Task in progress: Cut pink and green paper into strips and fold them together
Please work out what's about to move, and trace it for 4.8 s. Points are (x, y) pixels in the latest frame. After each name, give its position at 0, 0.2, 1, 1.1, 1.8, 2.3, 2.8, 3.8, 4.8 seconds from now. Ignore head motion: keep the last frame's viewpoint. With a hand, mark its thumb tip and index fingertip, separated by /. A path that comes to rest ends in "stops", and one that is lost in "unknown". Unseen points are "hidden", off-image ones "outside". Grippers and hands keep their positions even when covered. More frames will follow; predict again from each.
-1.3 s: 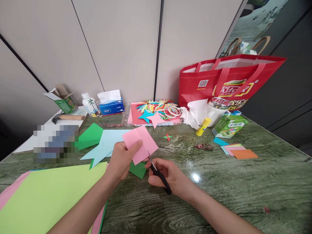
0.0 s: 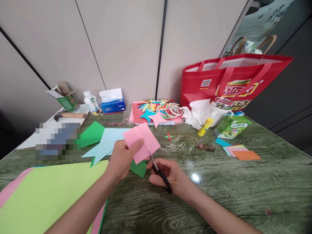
pink paper piece: (141, 143) (141, 143) (142, 143) (142, 143) (142, 143) (144, 145) (144, 145) (145, 145) (150, 146)
left hand: (146, 141)/(146, 147) (146, 141)/(146, 147) (145, 141)/(146, 146) (145, 141)/(146, 147) (146, 141)/(146, 148) (148, 143)/(147, 151) (149, 143)/(149, 151) (149, 143)/(149, 150) (146, 140)/(152, 135)

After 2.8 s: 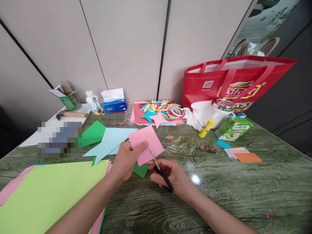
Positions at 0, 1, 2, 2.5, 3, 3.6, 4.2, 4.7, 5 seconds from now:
pink paper piece: (146, 145) (146, 145) (151, 146) (150, 147) (150, 147) (151, 147) stops
left hand: (151, 143)/(150, 151) (150, 143)/(150, 150) (148, 140)/(153, 135) (147, 142)/(153, 137) stops

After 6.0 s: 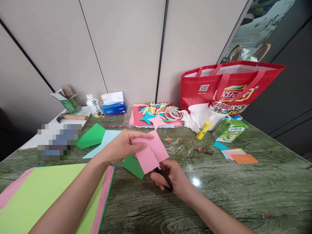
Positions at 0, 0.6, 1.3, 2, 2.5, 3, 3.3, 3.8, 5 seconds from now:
pink paper piece: (150, 151) (153, 155) (153, 157) (153, 158) (153, 158) (154, 160) (153, 157) (153, 158) (154, 160)
right hand: (150, 175)/(156, 176) (149, 180)/(148, 164) (149, 178)/(153, 175) (149, 179)/(154, 177) (150, 179)/(157, 178) (152, 181)/(152, 168) (153, 180)/(150, 163) (154, 176)/(152, 162) (154, 177)/(153, 164)

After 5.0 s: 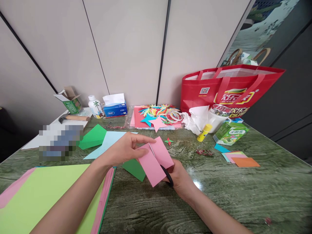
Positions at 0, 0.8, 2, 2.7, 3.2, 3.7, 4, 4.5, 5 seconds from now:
black-handled scissors: (163, 168) (162, 168) (162, 168) (163, 167) (180, 157) (166, 158) (170, 152) (170, 154) (155, 171)
pink paper piece: (155, 161) (155, 161) (155, 161) (153, 149) (166, 178) (166, 178) (166, 178) (166, 178) hidden
green paper piece: (135, 169) (135, 169) (135, 169) (135, 169) (135, 169) (145, 165) (154, 162) (156, 154) (138, 132)
left hand: (148, 150)/(156, 144) (148, 150)/(155, 144) (147, 152)/(157, 144) (145, 141)/(149, 136) (159, 151)/(163, 143) unknown
right hand: (154, 179)/(154, 165) (155, 178)/(155, 168) (154, 177)/(157, 170) (156, 170)/(158, 165) (172, 156)/(177, 148) (162, 154)/(161, 156) (165, 153)/(164, 147) (161, 160)/(166, 146) (152, 181)/(149, 166)

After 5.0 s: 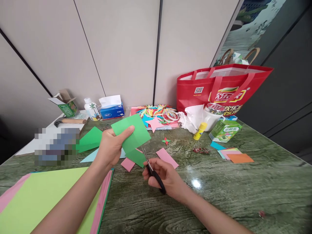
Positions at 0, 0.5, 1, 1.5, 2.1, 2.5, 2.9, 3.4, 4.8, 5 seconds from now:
black-handled scissors: (152, 171) (153, 170) (154, 170) (154, 170) (153, 169) (153, 168) (154, 168) (154, 167) (156, 167) (156, 166)
green paper piece: (132, 133) (140, 141) (140, 141) (140, 141) (140, 141) (140, 141) (139, 141) (139, 141) (143, 142) (143, 141)
left hand: (135, 128)/(134, 127) (144, 136)/(144, 137) (144, 136)/(144, 136) (144, 136)/(143, 138) (144, 136)/(143, 139) (144, 137)/(143, 139) (144, 136)/(143, 140) (144, 137)/(143, 141) (147, 138)/(148, 144) (143, 134)/(140, 127)

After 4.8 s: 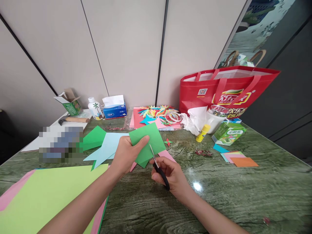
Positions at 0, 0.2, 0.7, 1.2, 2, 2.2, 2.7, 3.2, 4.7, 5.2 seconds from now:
green paper piece: (147, 142) (147, 141) (147, 142) (148, 144) (148, 145) (148, 145) (150, 149) (150, 149) (152, 152) (152, 152)
left hand: (150, 139)/(151, 144) (146, 135)/(143, 127) (146, 141)/(147, 125) (146, 141)/(150, 128) (145, 141)/(149, 129) (145, 141)/(149, 129) (149, 144)/(153, 132) (150, 145)/(154, 133) stops
right hand: (151, 177)/(152, 165) (152, 177)/(152, 164) (152, 176)/(152, 165) (152, 178)/(152, 165) (151, 177)/(152, 166) (151, 177)/(152, 166) (151, 176)/(158, 170) (152, 175)/(158, 171) (151, 177)/(152, 163) (151, 177)/(155, 166)

